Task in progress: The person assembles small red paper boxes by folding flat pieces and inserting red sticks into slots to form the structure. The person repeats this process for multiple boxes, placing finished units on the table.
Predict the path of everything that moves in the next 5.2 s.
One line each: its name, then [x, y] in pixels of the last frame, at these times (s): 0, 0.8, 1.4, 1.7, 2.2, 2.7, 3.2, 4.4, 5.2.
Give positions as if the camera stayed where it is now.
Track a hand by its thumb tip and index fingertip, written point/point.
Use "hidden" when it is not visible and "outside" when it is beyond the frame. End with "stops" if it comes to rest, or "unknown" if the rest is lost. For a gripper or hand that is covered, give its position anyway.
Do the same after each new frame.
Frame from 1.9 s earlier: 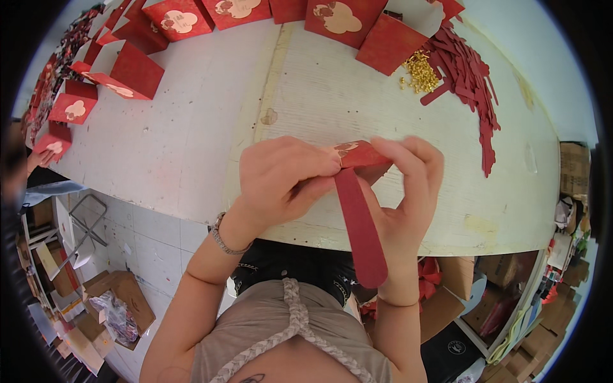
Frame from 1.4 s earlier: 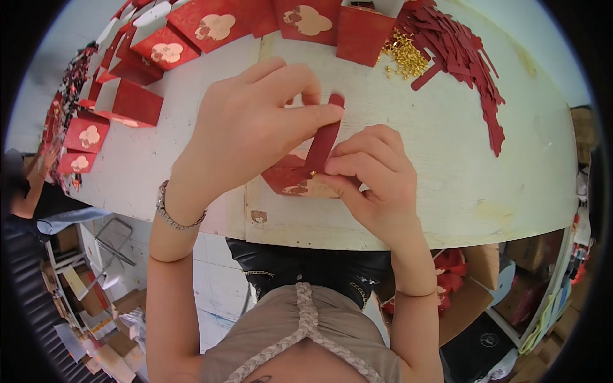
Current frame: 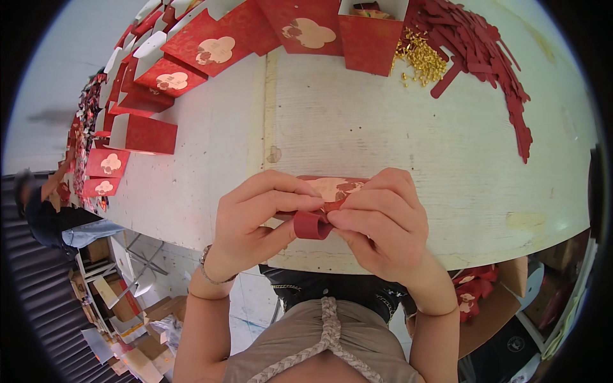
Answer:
red paper gift box: [330, 193] [341, 227] hidden hidden hidden hidden hidden hidden hidden
dark red handle strip: [309, 225] [333, 212] hidden hidden hidden hidden hidden hidden hidden
red paper gift box: [147, 134] [147, 134] [173, 153] [308, 193] [318, 198] [334, 187] [331, 202] [322, 222] [340, 185]
left hand: [312, 222]/[313, 204] [322, 227]/[316, 211] [160, 178]/[152, 176] [248, 204]/[245, 188] [274, 198]/[274, 173] [295, 162]/[275, 139] [304, 168]/[298, 140] [285, 190]/[298, 179] [321, 178]/[318, 163]
right hand: [336, 224]/[341, 215] [334, 223]/[348, 215] [453, 289]/[456, 253] [326, 221]/[343, 114] [334, 203]/[346, 189] [352, 156]/[349, 139] [356, 160]/[349, 146] [342, 187]/[327, 181] [505, 119]/[510, 109]

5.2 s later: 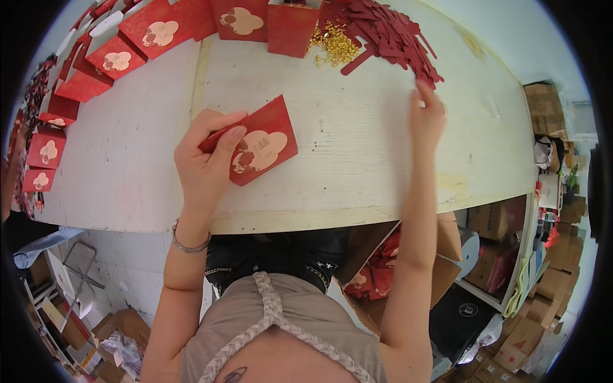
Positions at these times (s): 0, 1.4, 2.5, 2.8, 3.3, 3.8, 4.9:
red paper gift box: [257, 144] [247, 154] [239, 171] [247, 165] [238, 168] [236, 161] [242, 153]
dark red handle strip: hidden [228, 70] [270, 175] [272, 206] [261, 160] [219, 162] [220, 161]
small gold fastener: hidden hidden hidden [245, 150] [240, 158] [236, 167] [238, 158]
left hand: [240, 131]/[238, 118] [230, 119]/[226, 110] [239, 147]/[235, 139] [243, 164]/[236, 156] [225, 167]/[234, 153] [217, 151]/[226, 140] [218, 158]/[224, 155]
right hand: [413, 92]/[418, 84] [325, 67]/[324, 65] [258, 159]/[258, 149] [260, 172]/[258, 160] [254, 167]/[255, 156] [253, 180]/[251, 172] [252, 175]/[256, 167]

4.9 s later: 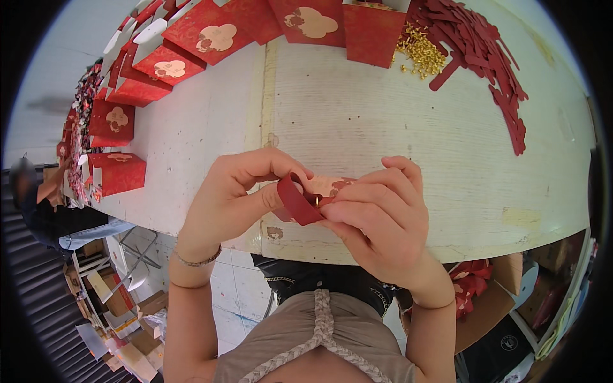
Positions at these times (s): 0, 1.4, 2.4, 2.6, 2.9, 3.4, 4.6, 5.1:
red paper gift box: [324, 193] [326, 193] [329, 193] [328, 189] [328, 190] [327, 205] [343, 244] hidden
dark red handle strip: [297, 201] [305, 226] [304, 231] [298, 245] [302, 234] [308, 216] [378, 237] hidden
red paper gift box: [119, 173] [119, 173] [119, 173] [119, 173] [119, 173] [119, 173] [119, 173] [135, 173]
left hand: [295, 197]/[301, 193] [304, 232]/[310, 214] [293, 218]/[301, 207] [307, 235]/[298, 220] [322, 231]/[319, 207] [303, 212]/[306, 197] [333, 240]/[336, 224] [150, 176]/[144, 191]
right hand: [333, 217]/[339, 214] [333, 222]/[338, 210] [334, 233]/[333, 218] [326, 229]/[332, 209] [325, 230]/[333, 219] [323, 223]/[334, 210] [356, 231]/[359, 224] [417, 285]/[432, 250]

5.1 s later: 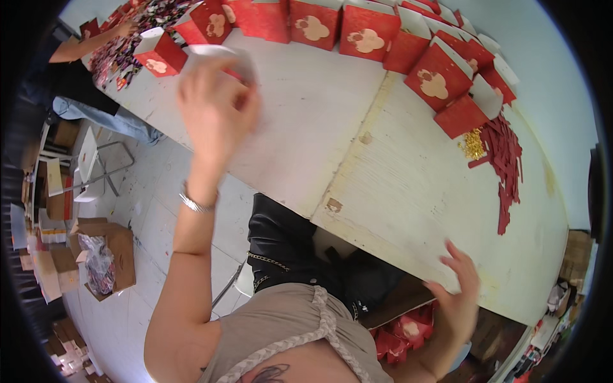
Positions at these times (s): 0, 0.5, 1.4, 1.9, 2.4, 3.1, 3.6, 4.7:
red paper gift box: [233, 77] [385, 150] [396, 165] [399, 186] [397, 187] [394, 196] [388, 202] [402, 167]
left hand: [253, 90]/[238, 97] [375, 190]/[367, 149] [385, 166]/[377, 122] [397, 147]/[392, 152] [399, 147]/[393, 133] [396, 153]/[410, 140] [383, 168]/[399, 171] [408, 155]/[406, 142]
right hand: [422, 288]/[445, 260] [368, 194]/[402, 183] [399, 193]/[425, 180] [430, 179]/[428, 179] [431, 170]/[430, 173] [427, 177]/[431, 166] [427, 183]/[425, 186] [455, 198]/[460, 185]

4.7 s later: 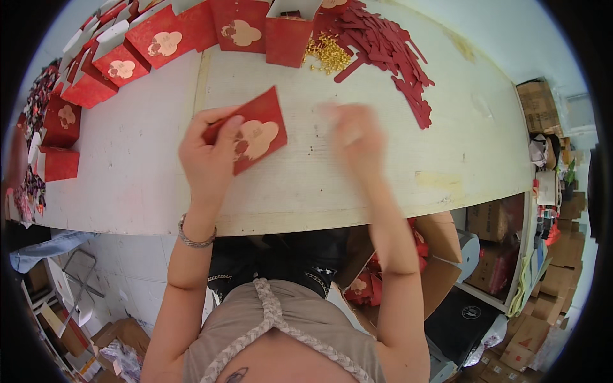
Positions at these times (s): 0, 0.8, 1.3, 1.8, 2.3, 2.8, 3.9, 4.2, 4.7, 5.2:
red paper gift box: [251, 134] [257, 145] [252, 144] [252, 144] [249, 150] [252, 152] [245, 145] [268, 138] [262, 141] [257, 139]
dark red handle strip: hidden [262, 64] [232, 74] [239, 68] [253, 81] [291, 119] [267, 92] [299, 142] [321, 143] [269, 93]
small gold fastener: hidden hidden hidden hidden [254, 124] [262, 139] [267, 159] [269, 165] hidden hidden
left hand: [238, 122]/[230, 112] [248, 118]/[245, 105] [236, 118]/[232, 105] [240, 123]/[237, 110] [241, 130]/[237, 114] [246, 141]/[245, 132] [254, 157]/[241, 139] [260, 168]/[248, 151] [268, 174]/[248, 153] [231, 120]/[241, 110]
right hand: [337, 125]/[331, 109] [276, 115]/[283, 111] [322, 63]/[324, 57] [312, 97]/[310, 86] [261, 142]/[257, 131] [269, 147]/[267, 135] [270, 162]/[259, 153] [281, 168]/[269, 165] [276, 175]/[287, 169] [257, 151]/[266, 142]

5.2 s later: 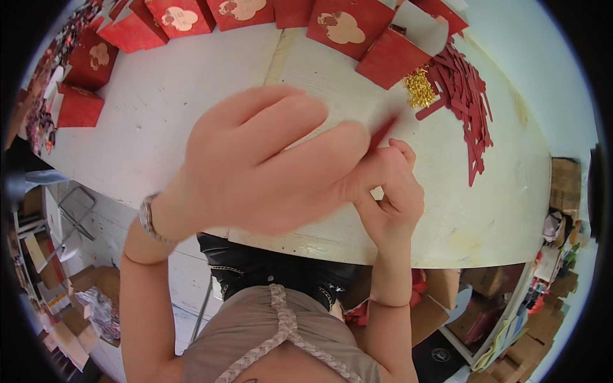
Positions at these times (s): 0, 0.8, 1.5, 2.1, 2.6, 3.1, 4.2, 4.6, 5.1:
red paper gift box: [339, 169] [336, 166] [330, 170] [322, 174] [332, 198] [372, 249] hidden hidden hidden
dark red handle strip: [381, 132] [307, 185] [302, 218] [303, 209] [319, 191] [427, 197] hidden hidden hidden
red paper gift box: [79, 105] [79, 105] [79, 105] [79, 105] [79, 105] [79, 105] [316, 172] [321, 167] [305, 180]
left hand: [333, 150]/[361, 152] [316, 161]/[308, 156] [304, 210]/[318, 191] [292, 199]/[311, 186] [300, 194]/[314, 181] [164, 112]/[132, 90] [284, 163]/[278, 144] [297, 136]/[292, 121] [298, 148]/[303, 136]
right hand: [335, 182]/[351, 178] [326, 201]/[340, 198] [324, 207]/[341, 193] [322, 211]/[339, 198] [319, 208]/[338, 197] [407, 232]/[418, 233] [332, 192]/[347, 178] [351, 158]/[355, 149] [345, 159]/[337, 144]

